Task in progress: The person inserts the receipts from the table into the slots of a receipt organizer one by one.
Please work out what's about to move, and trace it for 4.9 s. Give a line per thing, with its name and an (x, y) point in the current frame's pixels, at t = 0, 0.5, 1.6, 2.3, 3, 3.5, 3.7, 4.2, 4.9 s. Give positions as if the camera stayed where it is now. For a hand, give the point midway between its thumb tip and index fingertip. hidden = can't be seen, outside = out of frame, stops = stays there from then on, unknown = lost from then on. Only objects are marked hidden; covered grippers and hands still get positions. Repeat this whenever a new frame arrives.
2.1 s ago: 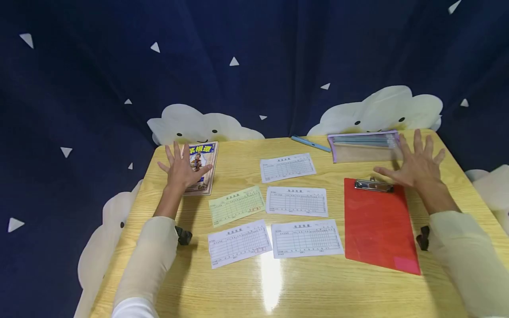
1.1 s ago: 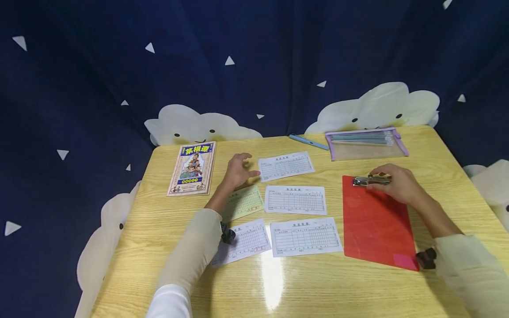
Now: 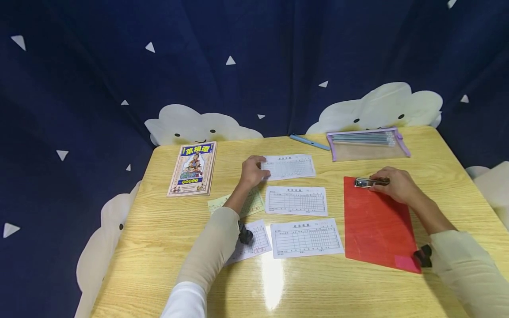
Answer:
white paper receipt: (288, 167) (287, 165) (328, 182) (367, 209) (378, 204) (380, 203) (380, 202) (378, 198) (378, 197)
left hand: (269, 165) (267, 162) (306, 172) (340, 196) (353, 201) (355, 200) (355, 198) (354, 194) (353, 193)

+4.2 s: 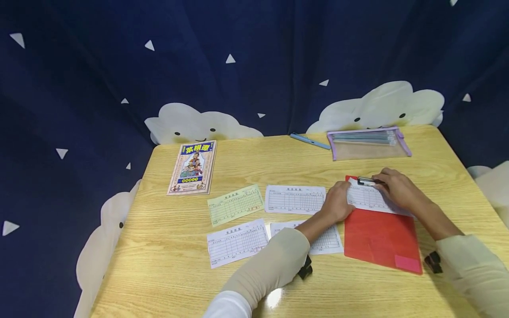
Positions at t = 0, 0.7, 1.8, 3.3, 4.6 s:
white paper receipt: (295, 199) (295, 199) (295, 199) (300, 196) (356, 204)
left hand: (354, 194) (353, 193) (289, 194) (278, 190) (333, 191)

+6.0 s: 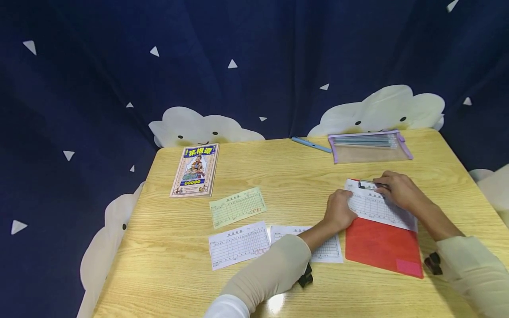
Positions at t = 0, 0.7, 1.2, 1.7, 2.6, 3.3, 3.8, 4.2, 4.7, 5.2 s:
pale yellow-green paper receipt: (238, 207) (238, 207) (238, 207) (238, 207) (238, 207) (238, 204) (237, 203) (239, 204) (256, 194) (302, 193)
left hand: (356, 204) (357, 201) (357, 197) (356, 196) (261, 196) (225, 213) (223, 211) (225, 206) (239, 195) (281, 192)

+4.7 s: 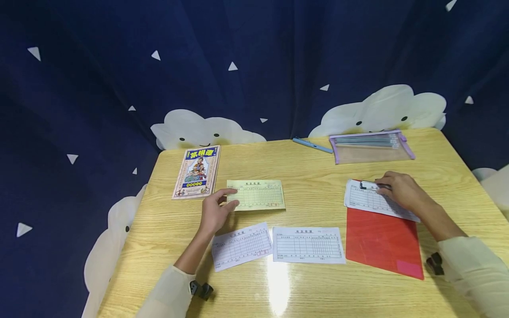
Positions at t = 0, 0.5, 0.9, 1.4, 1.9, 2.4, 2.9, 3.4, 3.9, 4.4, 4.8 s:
pale yellow-green paper receipt: (255, 195) (300, 194) (339, 203) (367, 210) (378, 213) (380, 208) (382, 205) (383, 202) stops
left hand: (240, 197) (282, 193) (322, 197) (348, 201) (357, 209) (357, 207) (357, 203) (358, 200) (360, 198) (360, 197) (327, 200)

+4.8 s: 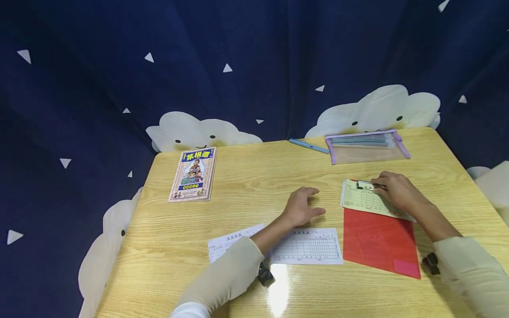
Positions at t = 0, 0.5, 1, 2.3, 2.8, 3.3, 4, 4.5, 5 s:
white paper receipt: (306, 246) (306, 246) (306, 247) (300, 232) (298, 220) (305, 206) (343, 210) (368, 216) (380, 213)
left hand: (324, 200) (285, 219) (280, 235) (281, 219) (280, 215) (286, 198) (328, 199) (344, 203) (354, 207)

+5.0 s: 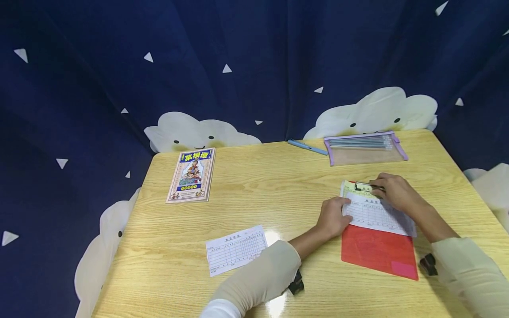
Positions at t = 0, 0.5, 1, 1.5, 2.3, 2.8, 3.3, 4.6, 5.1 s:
white paper receipt: (379, 215) (379, 210) (379, 209) (379, 207) (377, 205) stops
white paper receipt with red writing: (237, 250) (237, 250) (237, 250) (237, 250) (237, 250) (237, 250) (237, 250) (235, 246) (240, 238)
left hand: (353, 208) (350, 206) (350, 204) (351, 201) (352, 199) (320, 199) (263, 216) (219, 250) (223, 238)

